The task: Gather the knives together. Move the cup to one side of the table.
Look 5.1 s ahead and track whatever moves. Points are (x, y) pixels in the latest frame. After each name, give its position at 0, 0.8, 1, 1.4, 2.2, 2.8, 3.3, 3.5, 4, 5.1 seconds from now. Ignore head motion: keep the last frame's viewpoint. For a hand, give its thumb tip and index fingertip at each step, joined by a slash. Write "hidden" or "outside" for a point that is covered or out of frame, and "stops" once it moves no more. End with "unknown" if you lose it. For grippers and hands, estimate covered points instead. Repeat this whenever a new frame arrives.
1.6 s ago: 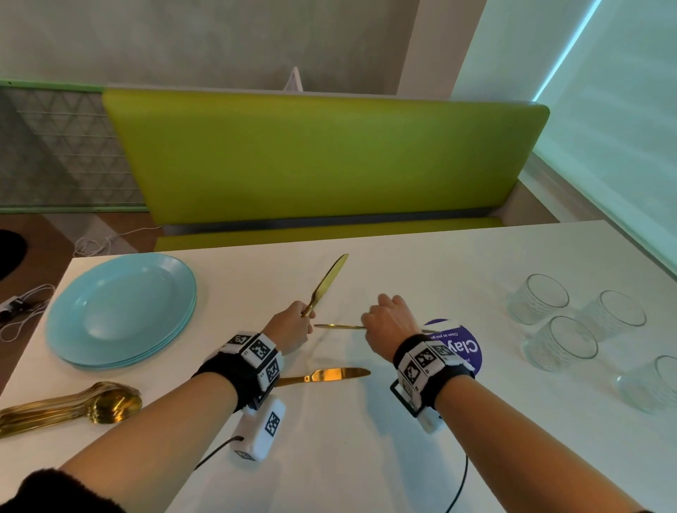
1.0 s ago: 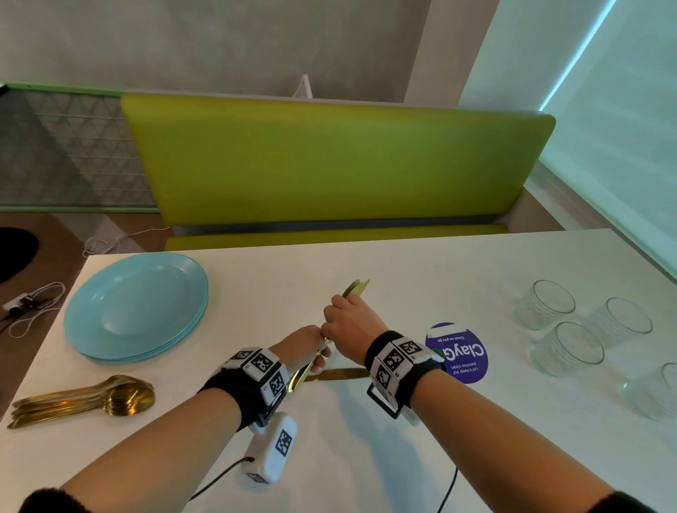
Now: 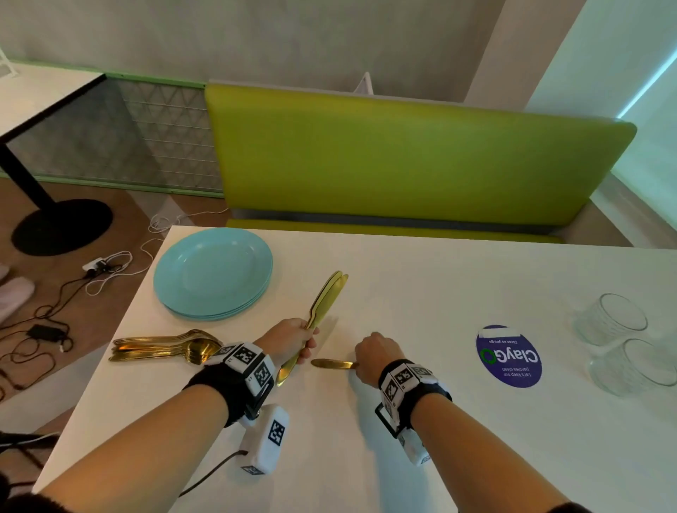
bunch of gold knives: (312, 325) (244, 393) (212, 435) (167, 472) (134, 415) (149, 396) (153, 385) (153, 384) (158, 383) hidden
gold knife: (362, 366) (266, 415) (234, 445) hidden hidden hidden hidden hidden hidden hidden
left hand: (309, 331)/(318, 334) (259, 398)/(261, 405) (229, 425)/(236, 440) (182, 468)/(192, 477) (114, 406)/(143, 398) (130, 383)/(145, 377) (137, 381)/(147, 372) (134, 376)/(145, 374) (135, 364)/(151, 363) (472, 321)/(474, 316)
right hand: (361, 358)/(363, 356) (284, 459)/(276, 446) (257, 471)/(248, 465) (196, 451)/(202, 446) (201, 491)/(216, 478) (226, 512)/(237, 491) (259, 480)/(270, 474) (260, 500)/(266, 496) (269, 492)/(284, 489) (570, 412)/(578, 412)

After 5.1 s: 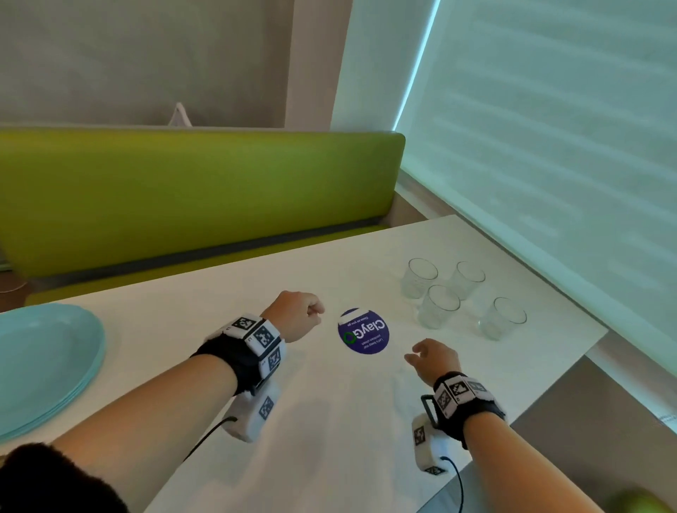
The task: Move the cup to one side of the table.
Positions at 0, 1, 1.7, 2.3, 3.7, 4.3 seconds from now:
clear drinking glass: (438, 307) (410, 297) (356, 273) (327, 269) (110, 397) outside
clear drinking glass: (418, 278) (418, 278) (418, 278) (418, 276) (220, 375) outside
left hand: (319, 314)/(322, 310) (386, 305)/(369, 273) (366, 295)/(342, 269) (340, 290)/(314, 268) (147, 423)/(100, 388) outside
right hand: (406, 355)/(413, 352) (395, 313)/(414, 296) (403, 308)/(418, 297) (403, 286)/(432, 276) (206, 413)/(232, 368) outside

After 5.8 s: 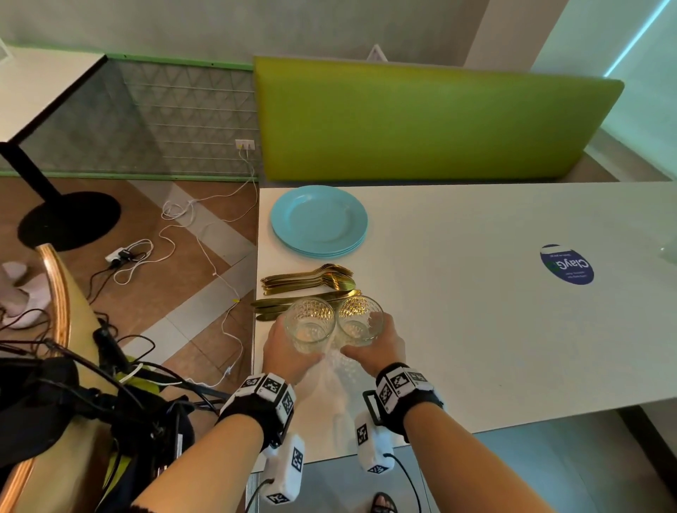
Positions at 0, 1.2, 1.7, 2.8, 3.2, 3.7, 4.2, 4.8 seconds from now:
clear drinking glass: outside outside outside (673, 250) (646, 226) (614, 210) (577, 210) (586, 221)
clear drinking glass: outside outside outside outside outside outside outside (676, 245)
left hand: (328, 356)/(298, 314) (531, 251)/(522, 222) (629, 212)/(618, 202) (647, 249)/(622, 221) (657, 251)/(628, 224) (628, 232)/(595, 209) (588, 232)/(556, 211) (597, 247)/(562, 220)
right hand: (344, 348)/(370, 318) (590, 316)/(619, 301) outside (657, 259)/(672, 249) (647, 241)/(630, 232) outside (673, 248)/outside (651, 254)/outside

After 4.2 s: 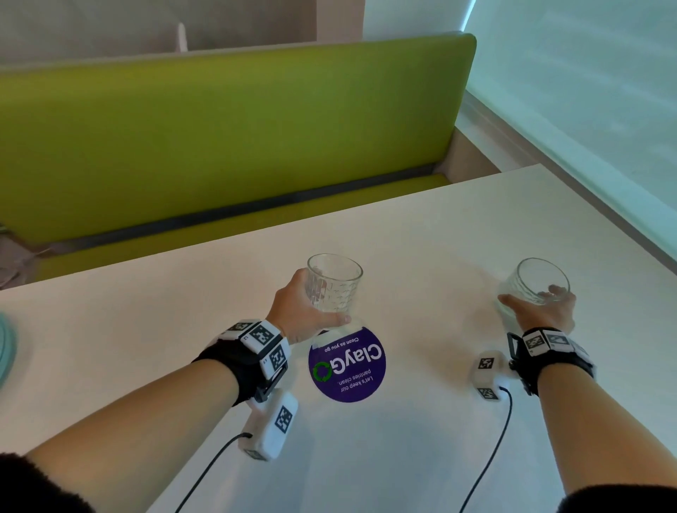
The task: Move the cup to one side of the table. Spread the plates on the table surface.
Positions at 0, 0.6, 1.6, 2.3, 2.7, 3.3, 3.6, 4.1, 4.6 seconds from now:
clear drinking glass: (332, 282) (292, 337) outside outside outside outside outside stops
clear drinking glass: (534, 286) (466, 333) outside outside outside outside outside outside outside
left hand: (352, 317)/(322, 277) (313, 386)/(281, 324) outside outside outside outside outside unknown
right hand: (504, 293)/(549, 289) (432, 354)/(477, 328) outside outside outside outside outside outside outside/(30, 437)

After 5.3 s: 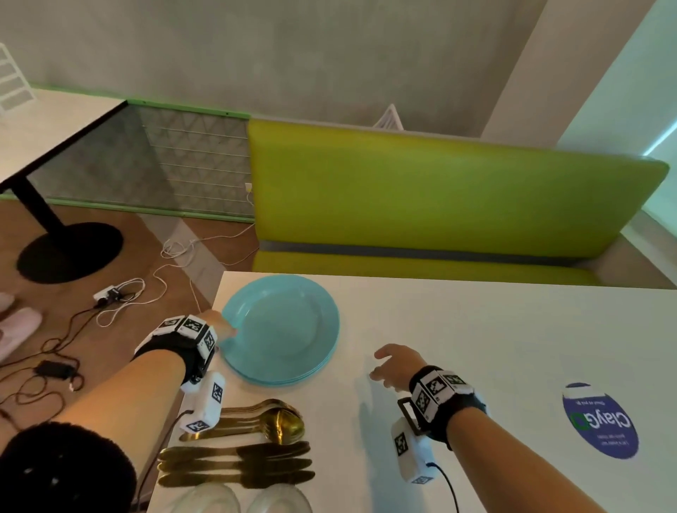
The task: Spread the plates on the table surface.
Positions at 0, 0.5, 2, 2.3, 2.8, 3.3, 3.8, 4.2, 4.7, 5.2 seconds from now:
stack of light blue plates: (279, 329) (281, 323) (552, 403) (611, 460) (460, 391) (366, 360) (364, 364) (362, 358) (381, 372) (460, 401)
light blue plate: hidden hidden (566, 396) (644, 434) (630, 470) outside outside outside outside outside
left hand: (237, 333)/(221, 334) (236, 323)/(236, 322) (489, 380)/(504, 395) (577, 408)/(566, 420) (423, 377)/(392, 369) (288, 347)/(276, 343) (279, 351)/(277, 344) (280, 343)/(283, 334) (303, 354)/(302, 346) (378, 380)/(374, 365)
right hand: (371, 374)/(374, 359) (377, 386)/(381, 373) outside outside outside outside outside outside outside outside

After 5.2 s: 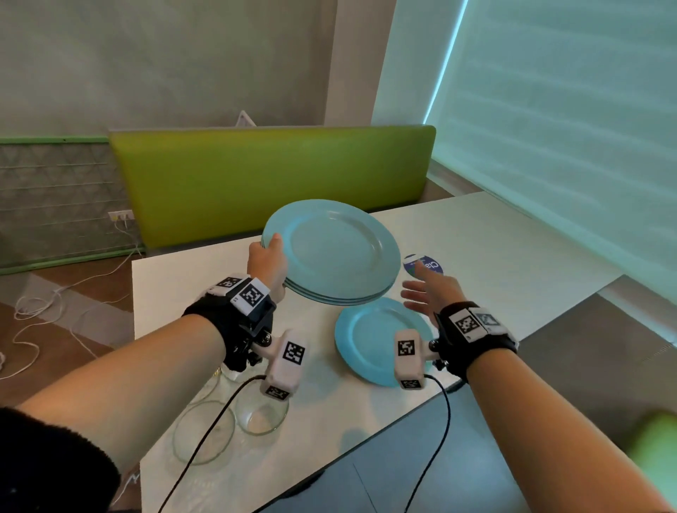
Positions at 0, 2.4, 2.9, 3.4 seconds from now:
stack of light blue plates: (331, 250) (409, 227) (416, 229) (410, 232)
left hand: (278, 232)/(277, 243) (378, 213)/(366, 224) (384, 215)/(371, 225) (377, 218)/(365, 228)
right hand: (413, 263)/(408, 274) (528, 318)/(530, 316) unknown

